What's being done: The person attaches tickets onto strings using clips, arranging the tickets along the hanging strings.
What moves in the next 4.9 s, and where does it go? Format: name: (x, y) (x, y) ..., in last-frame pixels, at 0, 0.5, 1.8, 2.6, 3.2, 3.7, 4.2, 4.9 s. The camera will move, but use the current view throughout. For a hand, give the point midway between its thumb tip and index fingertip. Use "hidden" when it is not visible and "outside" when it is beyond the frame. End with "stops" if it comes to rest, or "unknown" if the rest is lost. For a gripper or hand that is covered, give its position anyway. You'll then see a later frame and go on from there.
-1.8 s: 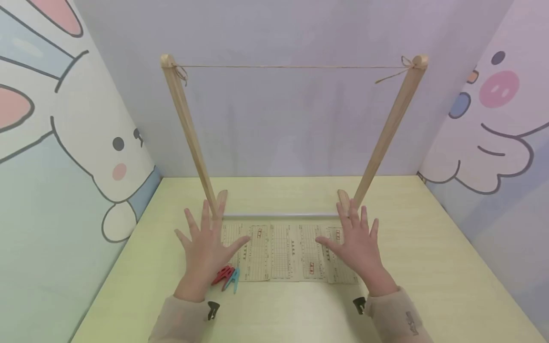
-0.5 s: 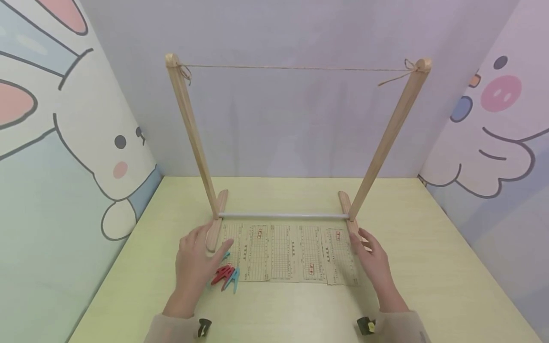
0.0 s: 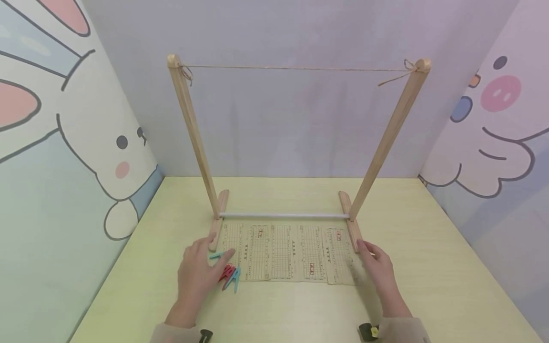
beige paper ticket: (340, 255) (340, 255) (339, 255) (340, 256) (339, 256) (339, 254) (342, 248) (345, 245)
turquoise plastic clip: (220, 255) (220, 255) (220, 255) (220, 255) (222, 255) (222, 254) (222, 253) (226, 241)
left hand: (222, 245) (224, 255) (235, 288) (216, 262) (214, 263) (213, 263) (214, 263) (215, 241)
right hand: (365, 244) (362, 254) (356, 265) (356, 266) (358, 266) (357, 266) (359, 265) (361, 257)

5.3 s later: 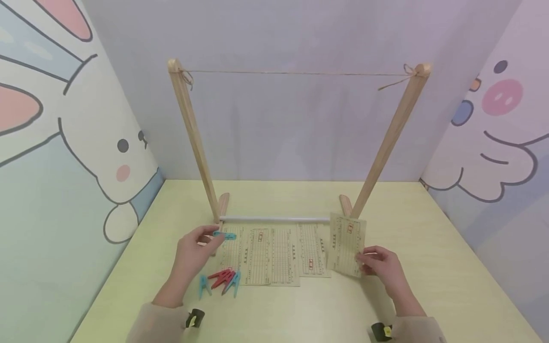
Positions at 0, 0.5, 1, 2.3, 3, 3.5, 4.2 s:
beige paper ticket: (347, 245) (347, 239) (349, 224) (356, 194) (360, 178) (360, 166) (369, 144)
turquoise plastic clip: (226, 235) (229, 228) (231, 215) (268, 172) (304, 150) (323, 130) (348, 83)
left hand: (220, 234) (226, 226) (231, 216) (267, 169) (307, 146) (331, 123) (359, 70)
right hand: (362, 259) (361, 253) (362, 240) (369, 210) (375, 194) (375, 182) (384, 162)

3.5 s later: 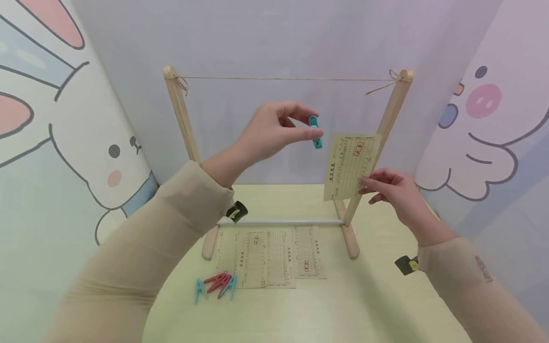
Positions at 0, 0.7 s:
beige paper ticket: (351, 167) (359, 146)
turquoise plastic clip: (315, 131) (336, 87)
left hand: (321, 125) (346, 75)
right hand: (366, 181) (374, 162)

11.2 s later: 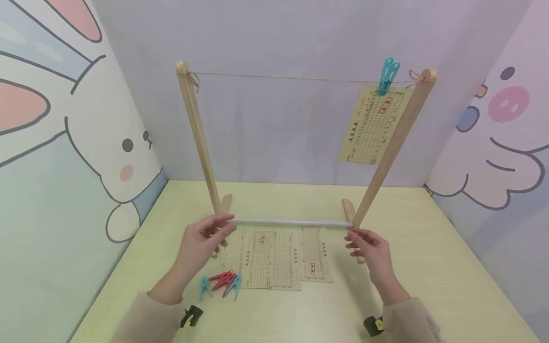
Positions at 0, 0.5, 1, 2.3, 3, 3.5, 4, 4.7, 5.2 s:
beige paper ticket: (316, 254) (316, 254) (316, 254) (316, 254) (316, 255) (316, 259) (317, 265) (320, 269) (320, 270)
left hand: (232, 226) (231, 242) (233, 253) (236, 283) (237, 286) (237, 292) stops
right hand: (351, 234) (345, 244) (338, 253) (330, 258) (327, 262) (327, 265) (327, 269) (331, 272) (333, 269)

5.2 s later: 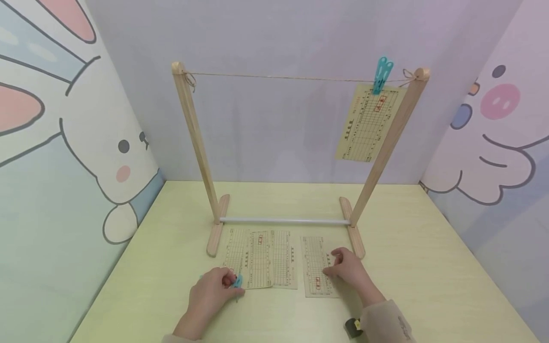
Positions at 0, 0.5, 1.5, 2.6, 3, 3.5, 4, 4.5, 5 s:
beige paper ticket: (318, 267) (320, 267) (321, 267) (318, 265) (320, 259) (319, 248) (317, 243) (317, 238) (316, 233)
turquoise plastic clip: (238, 283) (238, 283) (235, 287) (233, 266) (233, 257) (230, 256) (231, 248) (235, 239) (237, 227)
left hand: (237, 293) (238, 294) (235, 304) (230, 273) (229, 261) (226, 253) (228, 247) (233, 238) (236, 225)
right hand: (330, 266) (331, 266) (331, 267) (332, 270) (333, 262) (332, 252) (330, 247) stops

